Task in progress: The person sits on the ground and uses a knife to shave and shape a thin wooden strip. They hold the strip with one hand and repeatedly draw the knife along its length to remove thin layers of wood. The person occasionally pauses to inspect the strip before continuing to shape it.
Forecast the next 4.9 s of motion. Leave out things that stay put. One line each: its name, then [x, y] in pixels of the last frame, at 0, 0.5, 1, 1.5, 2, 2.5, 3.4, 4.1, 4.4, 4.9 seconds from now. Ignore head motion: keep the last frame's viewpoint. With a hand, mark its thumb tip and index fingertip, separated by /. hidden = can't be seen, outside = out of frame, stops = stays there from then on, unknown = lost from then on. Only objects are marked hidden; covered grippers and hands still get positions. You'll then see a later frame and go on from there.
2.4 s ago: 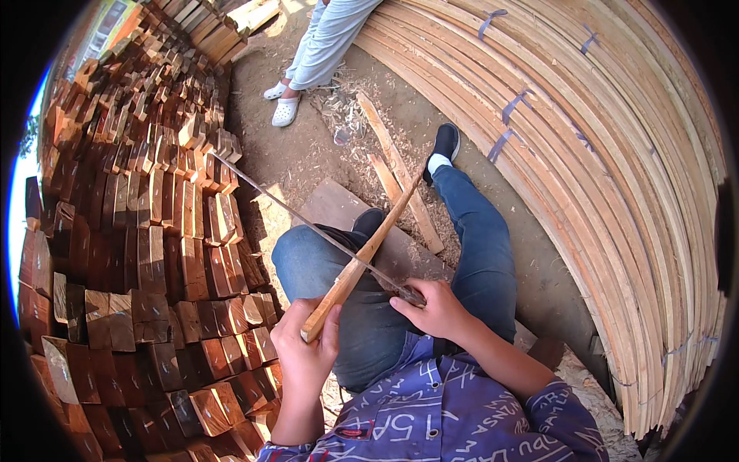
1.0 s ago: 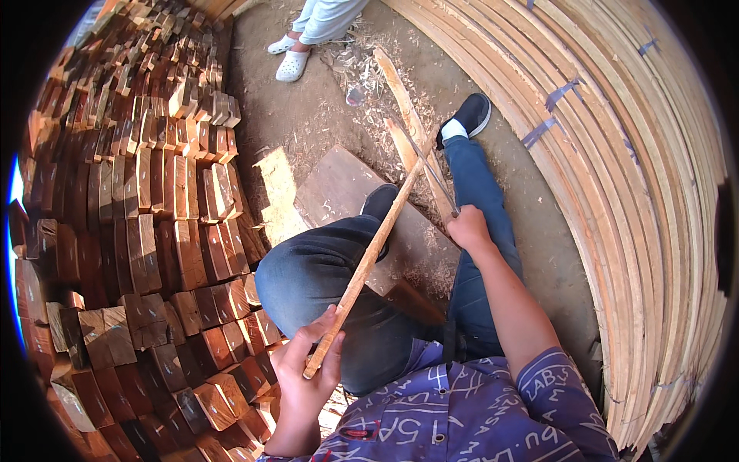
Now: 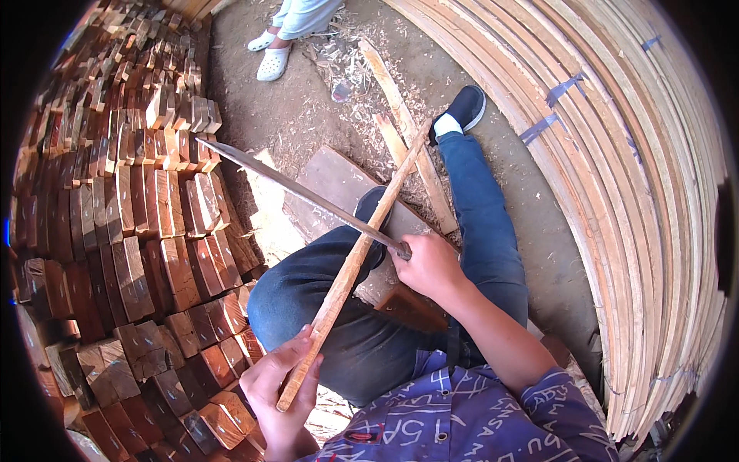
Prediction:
carved wooden strip: [363, 245] [360, 243] [359, 239] [358, 238] [353, 238] [356, 236] [353, 231] [330, 230] [340, 246] [344, 250]
long machete knife: [307, 195] [324, 193] [327, 186] [322, 183] [330, 178] [329, 172] [286, 197] [324, 182] [301, 161] [300, 183]
left hand: [316, 357]/[304, 346] [314, 355]/[303, 343] [304, 346]/[292, 330] [298, 340]/[285, 328] [293, 331]/[284, 320] [297, 338]/[284, 323] [287, 322]/[275, 315] [251, 294]/[252, 294] [260, 304]/[269, 282] [270, 307]/[279, 298]
right hand: [400, 256]/[405, 251] [413, 247]/[418, 242] [414, 235]/[420, 230] [408, 226]/[413, 225] [413, 229]/[417, 223] [410, 226]/[413, 221] [394, 237]/[397, 229] [411, 245]/[419, 246] [397, 258]/[412, 260] [388, 236]/[396, 234]

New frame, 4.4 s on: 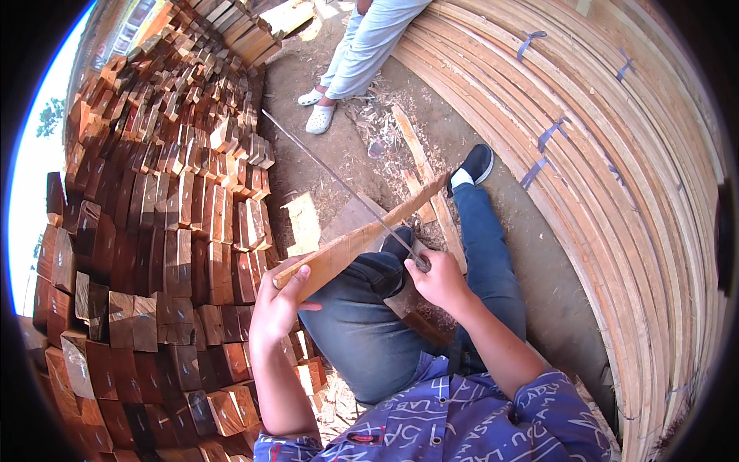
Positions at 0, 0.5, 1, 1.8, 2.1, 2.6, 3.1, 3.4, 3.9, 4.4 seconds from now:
carved wooden strip: [367, 233] [369, 240] [382, 235] [378, 235] [380, 232] [378, 228] [381, 224] [377, 228] [389, 244] [365, 270]
long machete knife: [343, 185] [338, 207] [427, 199] [309, 223] [356, 201] [366, 204] [383, 194] [391, 199] [450, 216] [484, 227]
left hand: [306, 264]/[312, 259] [310, 274]/[316, 274] [317, 280]/[317, 282] [319, 286]/[317, 286] [316, 286]/[315, 287] [302, 278]/[302, 282] [311, 275]/[308, 278] [310, 276]/[308, 278] [352, 292]/[366, 277] [312, 297]/[317, 264]
right hand: [408, 261]/[420, 266] [403, 253]/[409, 254] [451, 244]/[459, 246] [398, 262]/[403, 261] [417, 247]/[419, 246] [425, 247]/[430, 247] [431, 239]/[436, 238] [437, 246]/[443, 248] [464, 291]/[474, 299] [486, 301]/[493, 307]

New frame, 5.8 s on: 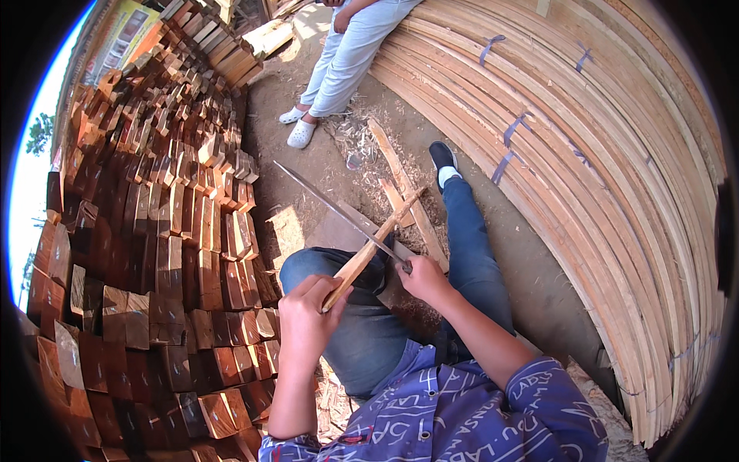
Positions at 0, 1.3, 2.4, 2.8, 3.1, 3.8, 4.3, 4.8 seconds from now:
carved wooden strip: [369, 249] [362, 235] [353, 236] [357, 251] [374, 294] [335, 281] [358, 281] [371, 295]
long machete knife: [343, 214] [356, 214] [352, 213] [364, 213] [385, 237] [313, 264] [304, 244] [294, 293]
left hand: [346, 291]/[336, 284] [341, 300]/[334, 288] [326, 299]/[315, 287] [337, 308]/[330, 299] [362, 347]/[357, 337] [300, 315]/[287, 313] [309, 324]/[304, 322] [333, 344]/[329, 343]
right hand: [399, 267]/[409, 268] [414, 254]/[418, 252] [404, 260]/[408, 258] [413, 264]/[418, 263] [429, 288]/[438, 285] [382, 299]/[389, 297] [371, 301]/[382, 303] [391, 337]/[397, 332]

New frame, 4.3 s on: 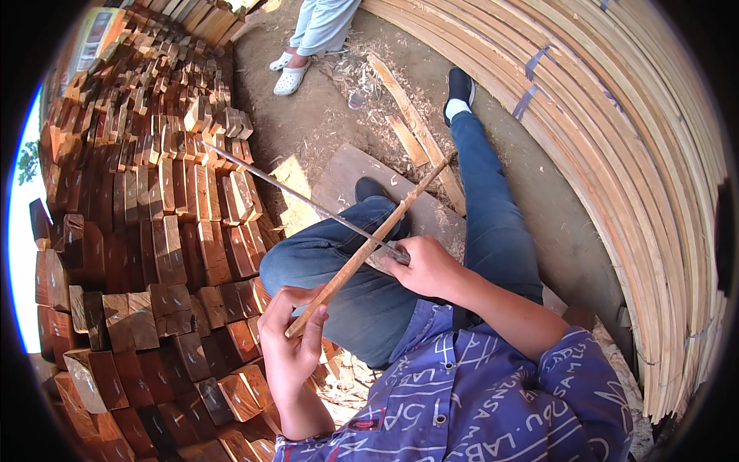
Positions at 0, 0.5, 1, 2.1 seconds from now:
carved wooden strip: [372, 245] [389, 262] [402, 271] [398, 274]
long machete knife: [306, 201] [299, 262] [274, 289] [349, 207]
left hand: [318, 303]/[312, 300] [348, 325]/[344, 323] [362, 337]/[357, 336] [365, 332]/[359, 333]
right hand: [389, 260]/[402, 261] [414, 304]/[421, 298] [416, 317]/[420, 307] [438, 281]/[450, 282]

